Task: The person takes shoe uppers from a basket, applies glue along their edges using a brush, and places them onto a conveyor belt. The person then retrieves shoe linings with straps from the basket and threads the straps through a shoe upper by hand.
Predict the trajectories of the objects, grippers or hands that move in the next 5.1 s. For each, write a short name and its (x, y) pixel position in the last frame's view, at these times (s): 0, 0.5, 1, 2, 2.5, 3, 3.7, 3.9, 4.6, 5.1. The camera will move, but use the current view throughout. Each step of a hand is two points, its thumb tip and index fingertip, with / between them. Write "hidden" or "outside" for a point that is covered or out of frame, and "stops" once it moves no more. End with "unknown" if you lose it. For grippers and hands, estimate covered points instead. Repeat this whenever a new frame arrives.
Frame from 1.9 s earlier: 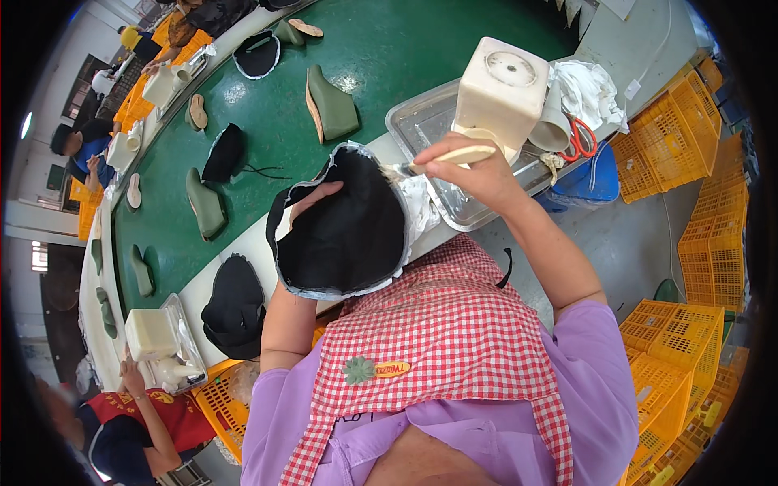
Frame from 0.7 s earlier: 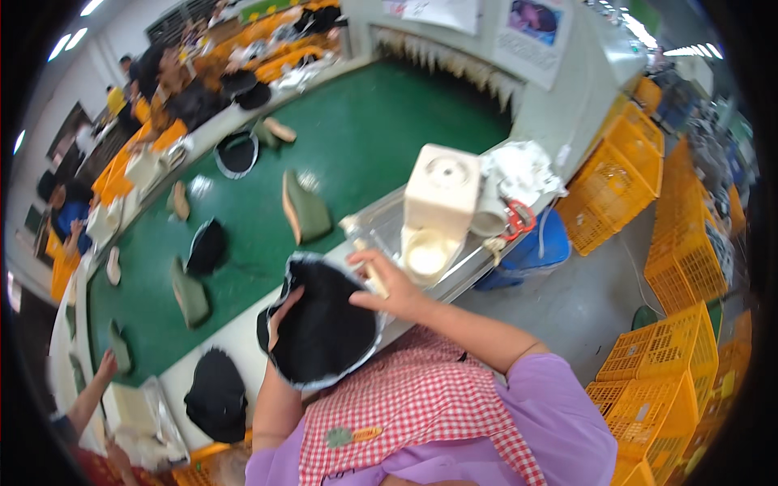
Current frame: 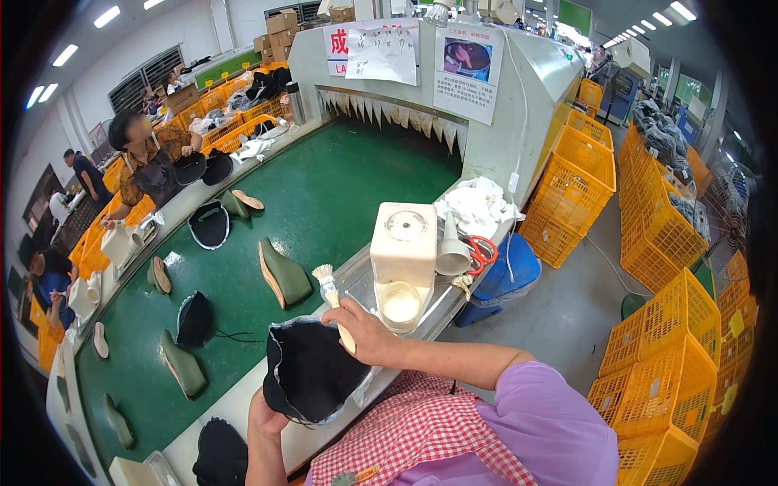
wooden-handled glue brush: (336, 309) (355, 282) (378, 295) (379, 307) (386, 316) (378, 309) (367, 335) (369, 337) (415, 301) (417, 301)
black shoe upper: (314, 369) (257, 355) (118, 366) (146, 384) stops
black shoe upper: (221, 454) (221, 454) (221, 454) (230, 461) (223, 413) (351, 386) (366, 395) (367, 396) (365, 384) (361, 378)
left hand: (274, 374)/(288, 367) (219, 374)/(222, 369) (117, 388)/(116, 376) (216, 473)/outside (195, 444)/(196, 445) (295, 384)/(291, 389) (316, 389)/(320, 369) (331, 383)/(338, 370) (353, 387)/(352, 363) (351, 379)/(351, 353)
right hand: (343, 337)/(326, 319) (353, 318)/(344, 297) (375, 316)/(368, 302) (376, 325)/(370, 313) (384, 337)/(377, 324) (376, 335)/(368, 318) (364, 354)/(359, 347) (365, 354)/(360, 348) (408, 300)/(407, 297) (410, 306)/(407, 303)

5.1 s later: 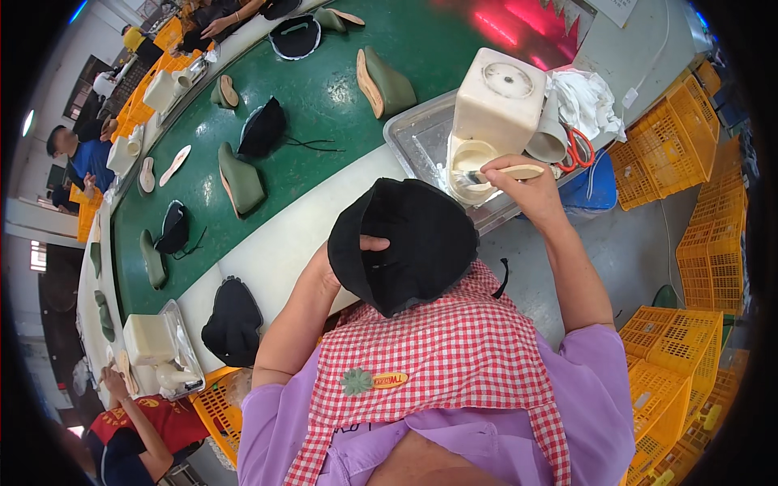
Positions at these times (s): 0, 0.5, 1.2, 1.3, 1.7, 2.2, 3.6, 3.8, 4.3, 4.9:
wooden-handled glue brush: (498, 175) (490, 185) (501, 167) (499, 168) (481, 205) (476, 203) (457, 202) (465, 194) (449, 214) (438, 247)
black shoe upper: (402, 245) (395, 231) (393, 210) (391, 209) (382, 187) (378, 174) (375, 180) (376, 180) (372, 204) (364, 201)
left hand: (391, 247)/(400, 213) (382, 233)/(385, 191) (376, 209)/(370, 180) (374, 208)/(368, 180) (370, 195)/(360, 167) (361, 183)/(351, 156) (364, 195)/(354, 169) (362, 198)/(350, 170) (375, 220)/(353, 182) (358, 218)/(338, 186)
right hand: (488, 178)/(486, 173) (480, 190)/(477, 181) (494, 168)/(488, 156) (490, 169)/(488, 159) (475, 206)/(470, 197) (470, 201)/(462, 197) (450, 206)/(444, 192) (455, 198)/(453, 185) (441, 216)/(433, 213) (430, 243)/(422, 247)

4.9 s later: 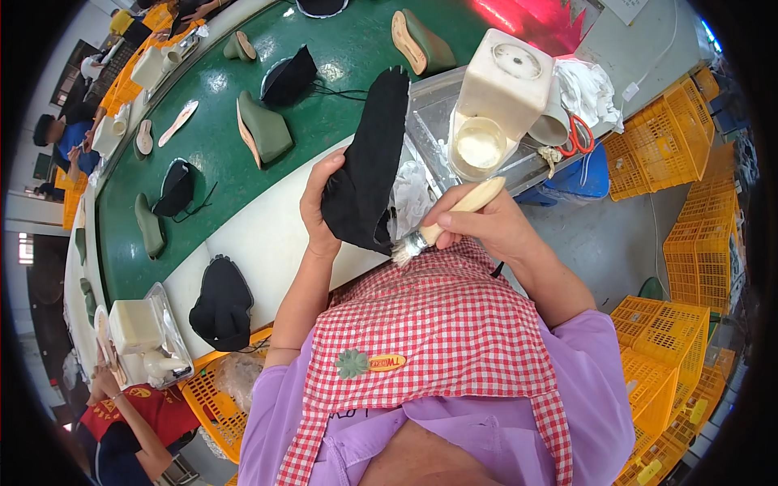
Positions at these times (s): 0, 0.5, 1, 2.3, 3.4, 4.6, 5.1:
wooden-handled glue brush: (447, 221) (447, 174) (458, 149) (410, 139) (409, 134) (394, 189) (394, 187)
black shoe upper: (367, 173) (343, 156) (340, 182) (356, 217) (333, 218) (280, 220) (254, 217)
crumpled white cloth: (411, 194) (411, 194) (411, 194) (411, 194) (411, 194) (381, 212) (375, 213)
left hand: (360, 190)/(341, 155) (332, 171)/(309, 144) (306, 167)/(315, 149) (344, 198)/(330, 147) (303, 201)/(302, 149) (249, 269)/(221, 250) (221, 261)/(196, 234)
right hand: (439, 217)/(430, 220) (437, 176)/(428, 174) (454, 155)/(447, 139) (406, 145)/(394, 136) (404, 141)/(391, 129) (388, 199)/(377, 183) (391, 199)/(379, 186)

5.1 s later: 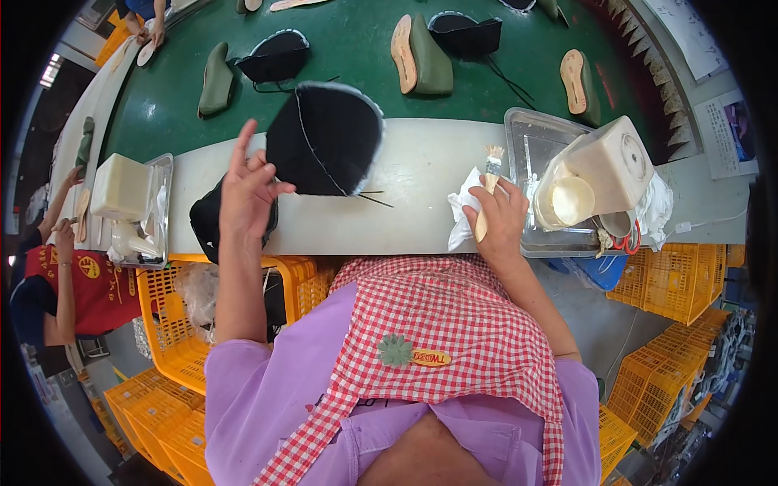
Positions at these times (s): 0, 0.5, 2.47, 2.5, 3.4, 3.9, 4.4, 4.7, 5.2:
wooden-handled glue brush: (487, 194) (428, 208) (488, 208) (488, 207) (500, 209) (499, 209) (542, 194) (547, 211) (560, 218)
black shoe upper: (323, 140) (175, 73) (188, 88) stops
black shoe upper: (219, 221) (219, 221) (219, 221) (219, 221) (219, 221) (241, 213) (372, 190) (455, 251) (474, 237)
crumpled white cloth: (467, 209) (431, 215) (446, 190) (440, 189) (532, 263) stops
left hand: (274, 169)/(256, 124) (147, 102)/(128, 81) (426, 180)/(421, 173) (418, 176)/(412, 168) (408, 194)/(410, 181) (207, 217)/(208, 215) (299, 175)/(312, 157) (364, 188)/(390, 174) (416, 225)/(430, 194)
right hand: (477, 202)/(478, 186) (425, 230)/(418, 215) (467, 221)/(475, 211) (467, 222)/(474, 211) (470, 219)/(483, 209) (469, 222)/(482, 211) (500, 210)/(523, 191) (515, 233)/(530, 215) (523, 233)/(544, 219)

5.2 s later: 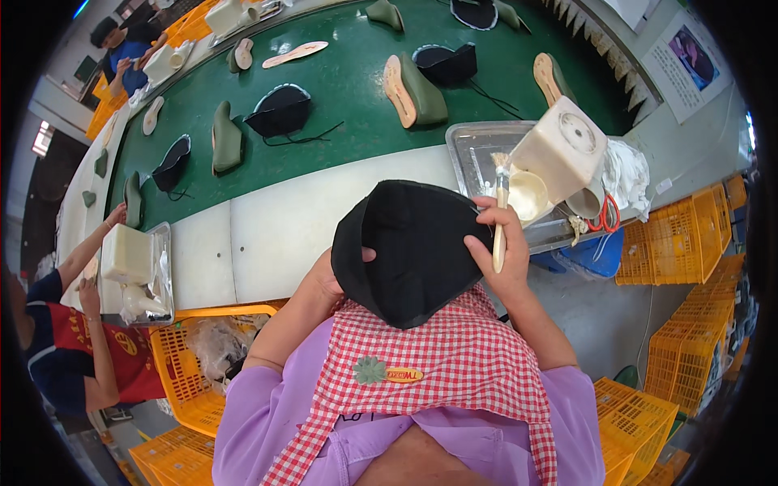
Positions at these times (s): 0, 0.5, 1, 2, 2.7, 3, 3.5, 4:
wooden-handled glue brush: (501, 214) (546, 213) (540, 212) (546, 222) (552, 212) (522, 230) (523, 225) (500, 233)
black shoe upper: (411, 252) (415, 263) (434, 241) (431, 210) (429, 209) (439, 185) (441, 177) (444, 161)
left hand: (368, 253)/(382, 224) (400, 263)/(413, 229) (420, 234)/(433, 210) (414, 202)/(419, 170) (407, 198)/(415, 169) (417, 188)/(421, 152) (419, 182)/(420, 148) (422, 171)/(410, 133)
right hand: (469, 239)/(483, 219) (547, 203)/(537, 197) (532, 211)/(530, 206) (537, 218)/(535, 212) (549, 205)/(542, 200) (515, 224)/(512, 217) (518, 219)/(513, 212) (487, 228)/(489, 221)

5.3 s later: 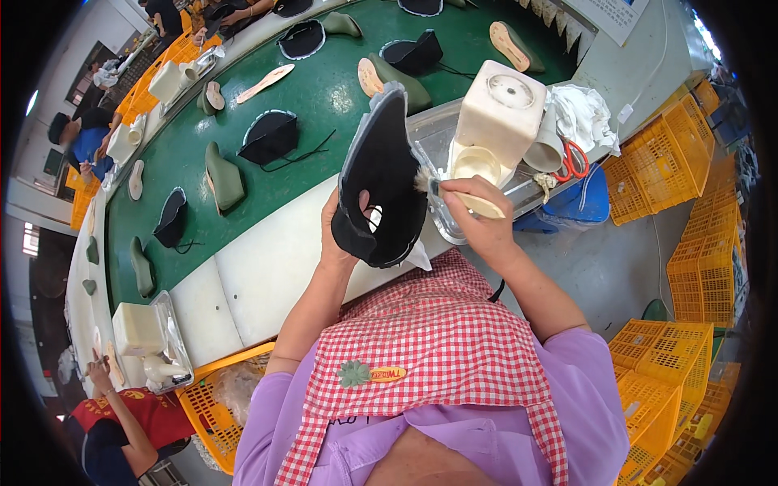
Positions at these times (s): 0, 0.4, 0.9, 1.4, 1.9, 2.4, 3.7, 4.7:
wooden-handled glue brush: (459, 196) (448, 225) (438, 246) (436, 216) (494, 177) (488, 179) (477, 179) (480, 177)
black shoe upper: (379, 182) (377, 204) (376, 196) (363, 200) (342, 200) (403, 219) (397, 229) (386, 233)
left hand: (368, 195)/(363, 172) (377, 217)/(363, 183) (358, 212)/(352, 189) (345, 212)/(341, 188) (311, 194)/(310, 167) (382, 216)/(381, 215) (376, 221)/(383, 198) (371, 217)/(375, 185)
right hand: (451, 195)/(446, 185) (438, 228)/(432, 225) (423, 252)/(418, 252) (426, 222)/(419, 217) (485, 177)/(487, 172) (482, 185)/(479, 177) (466, 188)/(464, 181) (470, 185)/(467, 180)

